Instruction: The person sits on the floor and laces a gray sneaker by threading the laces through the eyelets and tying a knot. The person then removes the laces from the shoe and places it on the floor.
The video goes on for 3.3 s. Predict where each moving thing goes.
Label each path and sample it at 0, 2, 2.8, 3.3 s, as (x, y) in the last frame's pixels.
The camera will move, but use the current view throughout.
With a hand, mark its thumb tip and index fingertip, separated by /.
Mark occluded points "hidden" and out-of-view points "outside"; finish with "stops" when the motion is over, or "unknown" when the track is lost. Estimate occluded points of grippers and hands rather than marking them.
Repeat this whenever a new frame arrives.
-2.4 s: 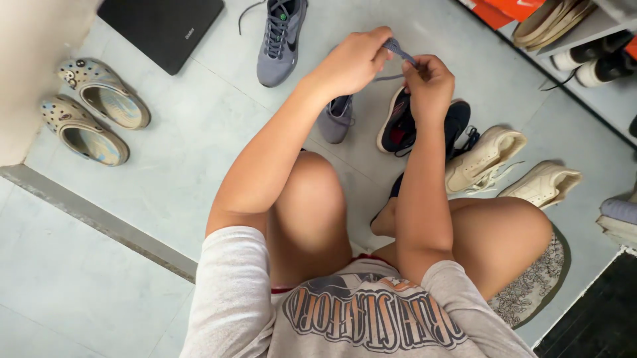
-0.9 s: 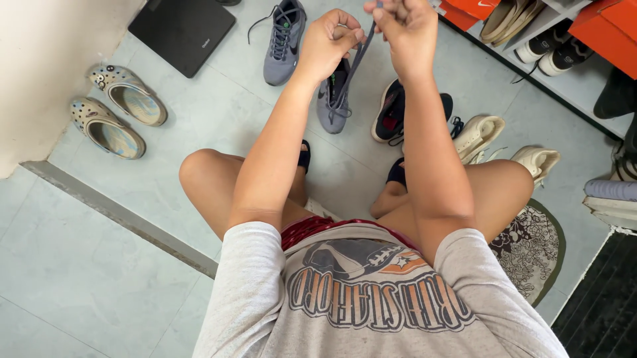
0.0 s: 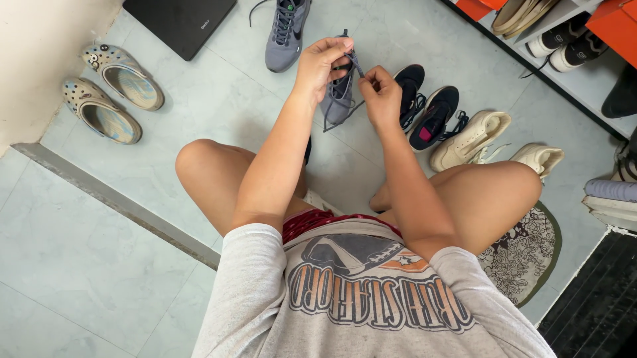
gray sneaker with green tongue logo: (339, 92) (339, 92) (361, 75) (364, 79)
gray shoelace: (353, 62) hidden (312, 78) (316, 86)
right hand: (361, 79)/(365, 84) (365, 88)/(366, 87) (343, 113)/(349, 112) (357, 95)/(358, 90)

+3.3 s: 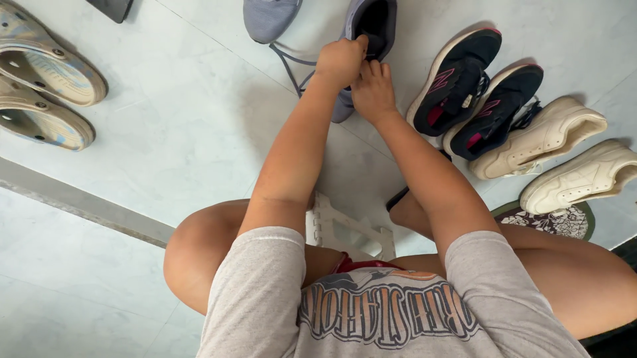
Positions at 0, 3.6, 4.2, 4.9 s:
gray sneaker with green tongue logo: (363, 52) (357, 86) (368, 40) (365, 58)
gray shoelace: (297, 68) hidden (387, 37) (381, 49)
right hand: (353, 79)/(355, 74) (438, 63)/(455, 58) (346, 86)/(355, 75) (360, 93)/(365, 87)

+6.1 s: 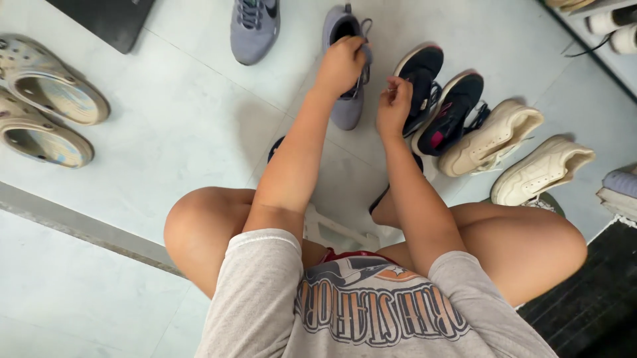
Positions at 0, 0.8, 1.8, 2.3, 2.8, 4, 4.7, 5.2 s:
gray sneaker with green tongue logo: (346, 70) (346, 70) (346, 70) (346, 70) (346, 70) (370, 57) (373, 215) (355, 228)
gray shoelace: (365, 55) (381, 65) (376, 93) (374, 73) (387, 59) (429, 29) (420, 219) (379, 257)
left hand: (367, 47)/(366, 42) outside/(439, 10) (413, 42)/(402, 45) outside (377, 84)/(375, 48) (356, 57)/(362, 37) (347, 236)/(345, 231) (345, 265)/(346, 256)
right hand: (382, 90)/(388, 76) (341, 85)/(340, 84) (417, 5)/(418, 10) outside/(430, 1) (431, 17)/(427, 24) (490, 54)/(484, 54) (444, 225)/(436, 210) (387, 261)/(389, 257)

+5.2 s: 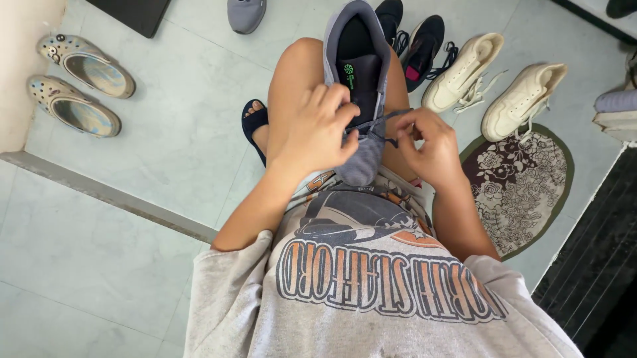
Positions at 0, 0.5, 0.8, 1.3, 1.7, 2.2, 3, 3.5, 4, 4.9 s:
gray shoelace: (386, 121) (385, 131) (404, 138) (432, 131) (430, 147) (409, 155) (367, 126) (367, 137) (376, 142) (452, 137)
left hand: (353, 132)/(352, 116) (362, 125)/(359, 116) (397, 140)/(402, 126) (436, 138)/(453, 125) (412, 125)/(415, 114) (397, 115)/(394, 99) (322, 122)/(311, 116) (342, 136)/(337, 127) (326, 139)/(325, 132) (451, 129)/(446, 123)
right hand: (397, 134)/(398, 125) (399, 152)/(404, 146) (418, 159)/(413, 148) (494, 141)/(499, 132) (470, 162)/(470, 161) (458, 173)/(458, 172) (406, 130)/(413, 121) (396, 139)/(400, 132) (419, 109)/(424, 108) (467, 142)/(472, 137)

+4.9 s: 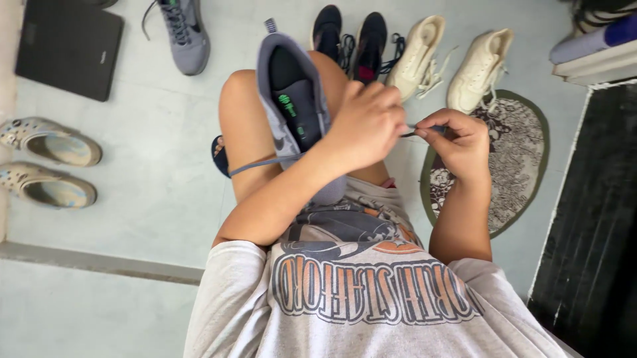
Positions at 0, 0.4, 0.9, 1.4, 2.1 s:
gray shoelace: (406, 132) (382, 82) (412, 102) (348, 99) (369, 100)
left hand: (400, 127)/(395, 123) (330, 70)/(325, 72) (393, 104)/(397, 83) (400, 136)/(397, 134) (400, 137)/(395, 128)
right hand: (424, 132)/(427, 127) (525, 114)/(528, 110) (455, 117)/(459, 112) (422, 114)/(426, 114) (411, 118)/(402, 119)

